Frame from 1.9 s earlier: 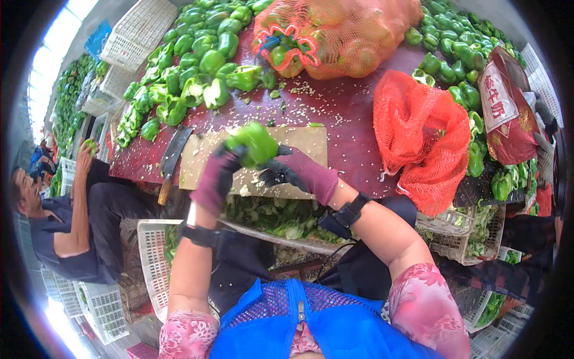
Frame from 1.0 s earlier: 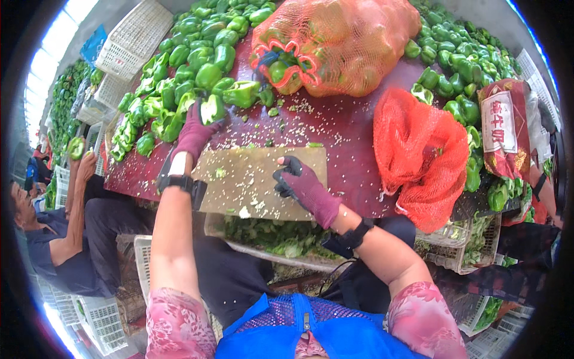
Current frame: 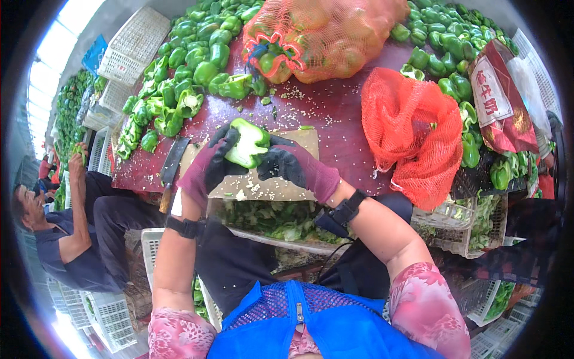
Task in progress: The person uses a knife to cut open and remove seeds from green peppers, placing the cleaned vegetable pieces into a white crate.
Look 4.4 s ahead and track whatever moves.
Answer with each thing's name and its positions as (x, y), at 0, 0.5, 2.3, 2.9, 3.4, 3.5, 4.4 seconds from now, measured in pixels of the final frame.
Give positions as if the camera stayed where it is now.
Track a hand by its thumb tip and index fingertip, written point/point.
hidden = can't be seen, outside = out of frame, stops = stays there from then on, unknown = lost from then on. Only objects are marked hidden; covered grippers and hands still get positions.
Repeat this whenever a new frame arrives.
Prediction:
green pepper half: (247, 144) (251, 141) (248, 176) (253, 194) hidden hidden hidden
split green pepper with stem: (237, 86) (237, 86) (237, 86) (237, 86) (237, 86) (237, 86) (253, 112)
left hand: (233, 135)/(239, 126) (246, 154)/(241, 128) (237, 190)/(238, 161) (233, 208)/(239, 179) (162, 232)/(150, 213) (170, 188)/(158, 169) (232, 128)/(238, 122)
right hand: (263, 149)/(253, 143) (255, 150)/(255, 140) (253, 173)/(257, 169) (254, 195)/(252, 181) (261, 169)/(268, 150) (263, 162)/(270, 146) (270, 130)/(271, 129)

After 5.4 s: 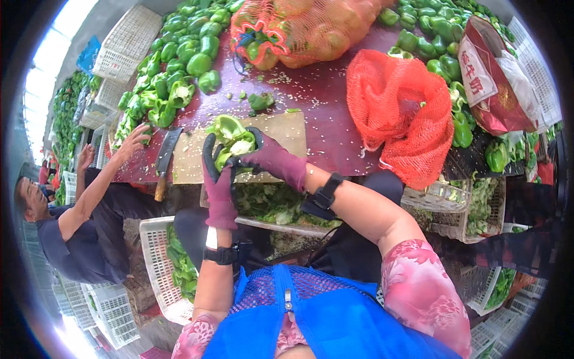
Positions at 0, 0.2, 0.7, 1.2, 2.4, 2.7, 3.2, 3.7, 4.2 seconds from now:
split green pepper with stem: (231, 141) (231, 141) (239, 145) (238, 148) (178, 165) (201, 169) hidden hidden hidden
dark green pepper scrap: (260, 101) (260, 101) (260, 101) (260, 101) (260, 101) (260, 101) (260, 101) (264, 101) (254, 171)
left hand: (228, 165)/(209, 139) (218, 165)/(199, 143) (234, 172)/(220, 148) (239, 165)/(220, 137) (171, 165)/(180, 157) (193, 173)/(188, 164) (158, 216)/(138, 201) (272, 111)/(260, 87) (263, 177)/(253, 149)
right hand: (237, 157)/(240, 135) (243, 148)/(239, 129) (238, 145)/(237, 146) (238, 153)/(242, 151) (259, 206)/(255, 186) (244, 170)/(246, 157) (259, 140)/(266, 116) (288, 98)/(295, 83) (266, 141)/(269, 122)

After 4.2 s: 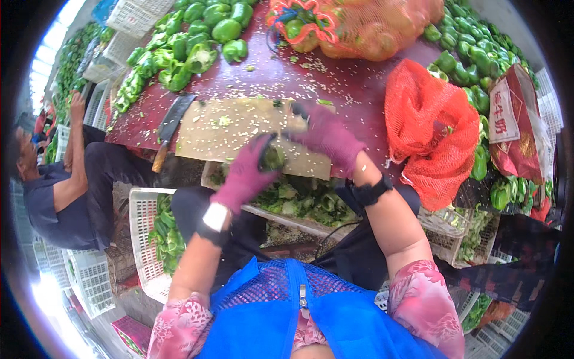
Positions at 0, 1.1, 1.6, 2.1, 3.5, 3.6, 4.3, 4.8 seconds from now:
cut green pepper: (235, 51) (235, 51) (240, 51) (212, 73) (250, 109) (245, 108) (145, 183) hidden
left hand: (279, 167)/(274, 135) (229, 88)/(211, 76) (252, 57)/(235, 42) (195, 70)/(217, 51) (241, 98)/(253, 87) (233, 94)/(247, 85) (155, 195)/(142, 169) (183, 102)/(166, 83)
right hand: (292, 129)/(298, 109) (279, 153)/(285, 132) (283, 144)/(289, 120) (280, 126)/(273, 126) (266, 134)/(260, 128) (264, 139)/(258, 132) (269, 140)/(273, 134) (280, 132)/(280, 127)

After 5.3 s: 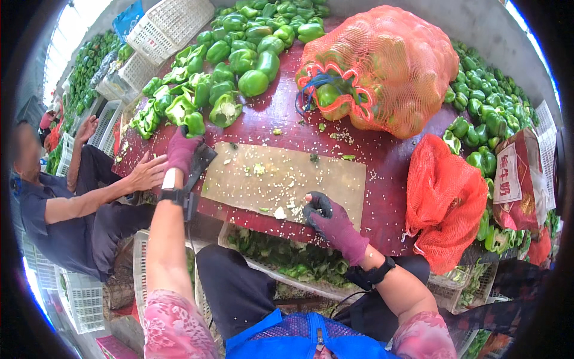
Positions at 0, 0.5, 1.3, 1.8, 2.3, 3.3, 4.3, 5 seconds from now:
split green pepper: (187, 118) (291, 197) (304, 195) (291, 198) (287, 200) (292, 196) (268, 197) (288, 217)
left hand: (200, 136)/(189, 125) (304, 228)/(301, 199) (274, 174)/(262, 148) (292, 211)/(279, 199) (288, 212)/(279, 200) (188, 219)/(181, 204) (257, 181)/(250, 171) (282, 228)/(272, 201)
right hand: (307, 212)/(308, 199) (301, 199)/(298, 195) (325, 189)/(310, 192) (297, 211)/(303, 197) (295, 215)/(306, 199) (300, 270)/(294, 249) (287, 232)/(278, 212) (289, 215)/(281, 212)

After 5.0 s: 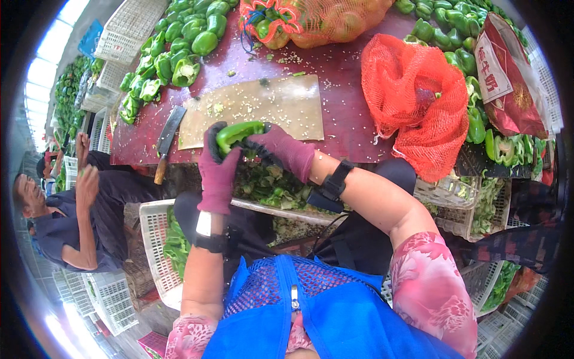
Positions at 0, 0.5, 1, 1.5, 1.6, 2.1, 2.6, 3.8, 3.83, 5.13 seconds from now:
split green pepper: (239, 135) (204, 140) (225, 141) (236, 148) (235, 147) (196, 149) (139, 243) hidden hidden hidden
green pepper half with core: (186, 72) (186, 72) (186, 72) (186, 72) (186, 72) (186, 72) (186, 72) (184, 80) (194, 73) (241, 145)
left hand: (239, 149)/(223, 125) (207, 152)/(210, 145) (218, 140)/(218, 131) (227, 147)/(230, 138) (228, 146)/(230, 137) (185, 154)/(185, 143) (141, 246)/(130, 240) (176, 91)/(178, 88) (181, 88)/(183, 86) (232, 153)/(230, 130)
right hand: (244, 136)/(239, 137) (245, 145)/(246, 149) (247, 146)/(244, 132) (250, 153)/(247, 149) (250, 153)/(247, 149) (257, 187)/(257, 170) (265, 113)/(268, 107) (269, 131)/(266, 108) (270, 129)/(269, 106) (247, 135)/(252, 127)

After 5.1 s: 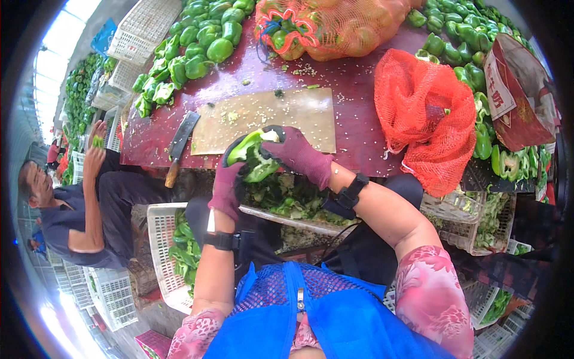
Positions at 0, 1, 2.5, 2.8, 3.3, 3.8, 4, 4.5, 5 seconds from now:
large cut green pepper: (177, 71) (177, 71) (177, 71) (175, 69) (180, 89) (221, 108) stops
green pepper half with core: hidden hidden hidden (148, 83) (148, 83) (148, 83) (162, 88) (180, 94) (232, 125)
left hand: (246, 163)/(245, 140) (234, 168)/(232, 137) (185, 81)/(166, 73) (185, 75)/(171, 75) (182, 96)/(180, 93) (216, 121)/(211, 98) (176, 95)/(157, 84) (187, 108)/(171, 93) (252, 168)/(247, 126)
right hand: (262, 146)/(266, 138) (271, 145)/(268, 140) (291, 142)/(297, 124) (293, 148)/(295, 129) (295, 149)/(295, 127) (299, 146)/(298, 126) (298, 147)/(297, 127) (293, 147)/(293, 127) (264, 141)/(251, 147)

